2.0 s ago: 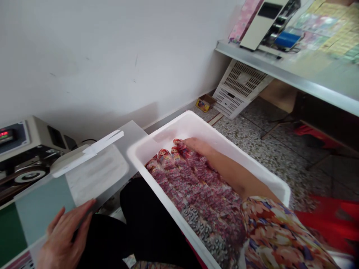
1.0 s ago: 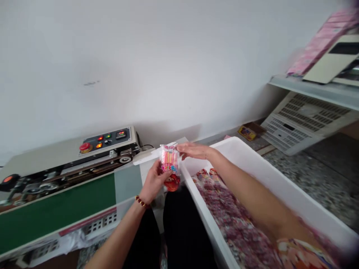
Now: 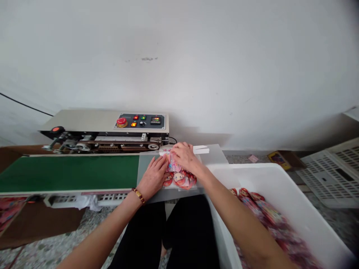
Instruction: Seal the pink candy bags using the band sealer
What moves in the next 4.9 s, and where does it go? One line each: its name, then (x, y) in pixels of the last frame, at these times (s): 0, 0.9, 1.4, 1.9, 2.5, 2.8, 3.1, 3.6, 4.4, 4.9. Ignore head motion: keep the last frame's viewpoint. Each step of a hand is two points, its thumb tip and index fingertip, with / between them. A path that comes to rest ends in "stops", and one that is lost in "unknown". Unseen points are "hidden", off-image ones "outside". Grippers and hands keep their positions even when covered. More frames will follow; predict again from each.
pink candy bag: hidden hidden (145, 165) (15, 166) (15, 166) (15, 166) hidden hidden hidden hidden
pink candy bag: hidden hidden hidden hidden hidden hidden hidden (164, 169) (118, 167) (118, 167)
left hand: (167, 173)/(171, 161) (167, 172)/(170, 161) (149, 168)/(152, 160) (166, 168)/(169, 160) (166, 170)/(168, 161) (166, 170)/(168, 160) (167, 170)/(168, 160) (165, 170)/(167, 159) (147, 164)/(151, 159) (168, 170)/(171, 161)
right hand: (175, 153)/(171, 154) (172, 154)/(167, 154) (171, 161)/(169, 157) (169, 153)/(165, 153) (169, 152)/(165, 152) (169, 152)/(165, 151) (171, 151)/(166, 151) (176, 152)/(170, 152) (165, 163)/(162, 157) (170, 152)/(166, 154)

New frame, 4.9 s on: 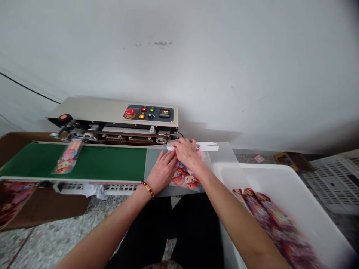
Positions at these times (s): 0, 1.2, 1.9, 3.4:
bunch of pink candy bags: (186, 169) (184, 165) (184, 162) (193, 164)
left hand: (176, 165)/(179, 156) (162, 160)/(166, 152) (146, 157)/(150, 150) (166, 164)/(170, 154)
right hand: (178, 147)/(174, 149) (177, 155)/(170, 152) (175, 156)/(171, 149) (193, 160)/(189, 151)

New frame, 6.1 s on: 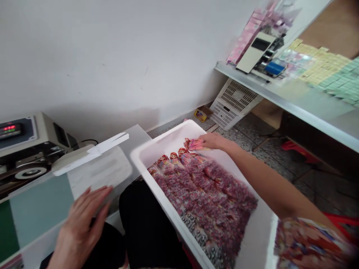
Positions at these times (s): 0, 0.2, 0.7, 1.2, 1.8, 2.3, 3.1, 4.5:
bunch of pink and yellow candy bags: (194, 144) (185, 151) (104, 178) (89, 175) (95, 176) (92, 180) (96, 180) (96, 180)
left hand: (118, 203)/(120, 184) (156, 183)/(148, 157) (106, 174)/(100, 172) (70, 182)/(54, 168) (77, 181)/(78, 168) (64, 192)/(66, 177) (57, 194)/(59, 178) (70, 192)/(74, 175)
right hand: (203, 144)/(202, 143) (194, 148)/(192, 150) (102, 159)/(98, 153) (90, 156)/(85, 148) (90, 158)/(84, 153) (71, 171)/(71, 172) (73, 177)/(76, 169) (81, 172)/(80, 170)

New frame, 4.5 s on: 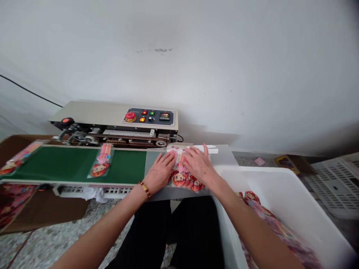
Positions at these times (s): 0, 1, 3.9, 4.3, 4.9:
bunch of pink and yellow candy bags: (187, 171) (187, 171) hidden (181, 176) (192, 174)
left hand: (171, 168)/(177, 158) (153, 165)/(157, 154) (1, 217)/outside (103, 201)/(111, 186) (172, 172)/(175, 161)

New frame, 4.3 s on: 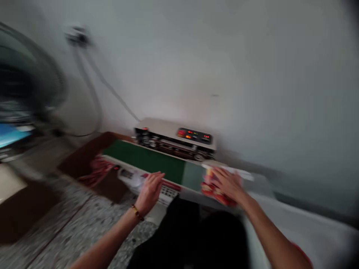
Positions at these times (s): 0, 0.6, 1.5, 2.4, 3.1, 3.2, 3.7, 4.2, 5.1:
bunch of pink and yellow candy bags: (219, 187) (227, 189) stops
pink candy bag: hidden (212, 181) (211, 179) (202, 180) (208, 175) (210, 176) (198, 173) (162, 160) hidden
pink candy bag: hidden hidden hidden hidden hidden hidden hidden (210, 179) (194, 172)
left hand: (161, 184)/(167, 176) (207, 184)/(211, 176) (209, 182)/(207, 165) (205, 167)/(201, 167) (203, 171)/(207, 166) (207, 177)/(213, 170) (196, 174)/(198, 170) (210, 179)/(214, 173) (195, 173)/(197, 168)
right hand: (207, 174)/(205, 165) (221, 177)/(218, 177) (227, 168)/(219, 168) (209, 165)/(206, 161) (217, 162)/(212, 160) (217, 162)/(213, 160) (227, 181)/(224, 177) (221, 174)/(217, 171) (234, 183)/(228, 178)

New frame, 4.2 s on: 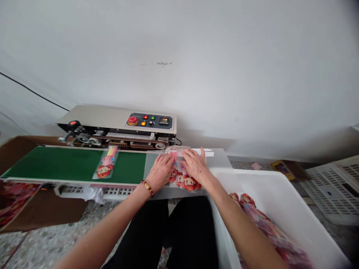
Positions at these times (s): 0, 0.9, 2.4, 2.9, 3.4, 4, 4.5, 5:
pink candy bag: (172, 167) (155, 164) hidden hidden hidden hidden hidden hidden
pink candy bag: hidden hidden (169, 168) (147, 164) (96, 162) (96, 162) hidden hidden
pink and yellow candy bag: hidden hidden (174, 169) (169, 168) (165, 166) (164, 165) (166, 165) (152, 164)
left hand: (172, 167)/(176, 159) (155, 165)/(158, 158) (168, 167)/(172, 157) (148, 166)/(153, 157) (165, 167)/(169, 159) (163, 169)/(169, 159) (165, 169)/(170, 159) (151, 166)/(155, 158)
right hand: (183, 159)/(179, 156) (196, 164)/(190, 160) (178, 167)/(174, 162) (176, 165)/(172, 161) (193, 166)/(188, 161) (174, 151)/(169, 152) (179, 152)/(173, 150) (200, 170)/(195, 164)

